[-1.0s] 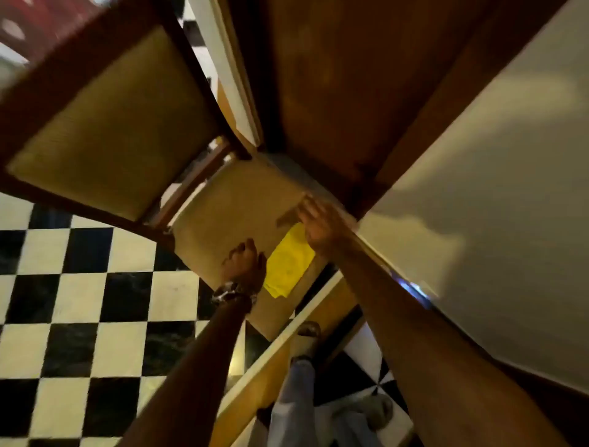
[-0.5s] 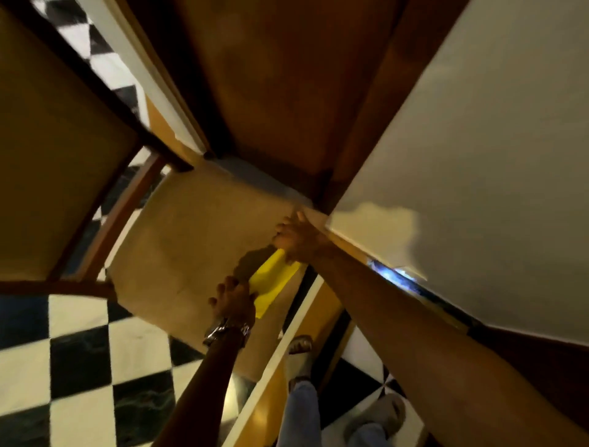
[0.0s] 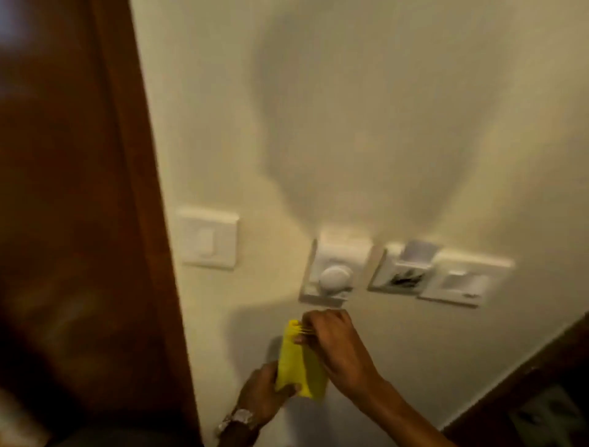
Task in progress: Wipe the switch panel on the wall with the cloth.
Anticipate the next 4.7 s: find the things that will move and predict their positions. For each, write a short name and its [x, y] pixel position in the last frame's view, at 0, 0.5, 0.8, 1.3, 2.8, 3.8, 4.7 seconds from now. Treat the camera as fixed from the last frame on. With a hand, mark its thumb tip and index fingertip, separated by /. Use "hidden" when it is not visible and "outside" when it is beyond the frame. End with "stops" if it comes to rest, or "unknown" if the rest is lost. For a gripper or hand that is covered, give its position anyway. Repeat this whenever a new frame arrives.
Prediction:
yellow cloth: [300, 362] [398, 314] [391, 300] [402, 309] [412, 315] [399, 309] [395, 311]
left hand: [308, 397]/[291, 374] [494, 52]/outside [486, 65]/outside [485, 60]/outside [445, 105]/[456, 33] [441, 107]/[452, 36] [441, 108]/[453, 35]
right hand: [302, 339]/[301, 324] [399, 286]/[394, 278] [355, 300]/[388, 276] [377, 307]/[397, 283] [387, 308]/[413, 284] [378, 304]/[400, 279] [368, 307]/[386, 279]

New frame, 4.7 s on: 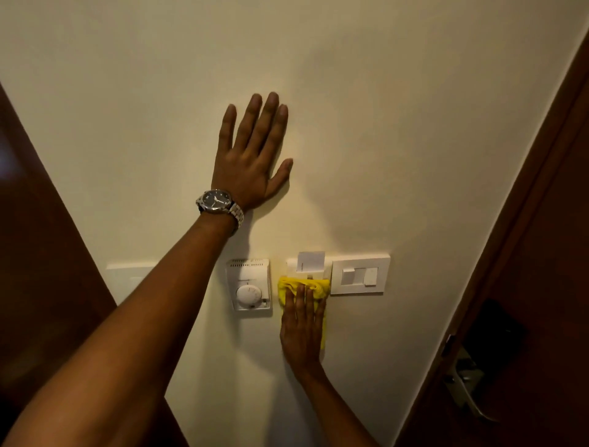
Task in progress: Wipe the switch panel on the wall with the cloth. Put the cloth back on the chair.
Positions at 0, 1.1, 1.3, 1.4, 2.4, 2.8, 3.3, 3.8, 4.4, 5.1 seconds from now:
yellow cloth: [305, 309] [317, 296] [316, 308] [315, 304] [305, 297] [307, 292] [308, 304] [311, 307] [303, 322] outside
left hand: [286, 151]/[273, 104] [287, 151]/[275, 104] [286, 153]/[273, 105] [286, 153]/[274, 105] [286, 153]/[274, 106] [285, 152]/[273, 104] [286, 151]/[271, 105] [286, 153]/[273, 107] [258, 250]/[249, 224] outside
right hand: [291, 309]/[298, 283] [305, 293]/[317, 268] [307, 306]/[316, 283] [305, 299]/[316, 275] [291, 292]/[297, 269] [288, 285]/[296, 261] [301, 302]/[317, 282] [305, 304]/[324, 283] [310, 321]/[319, 293] [156, 431]/[161, 433]

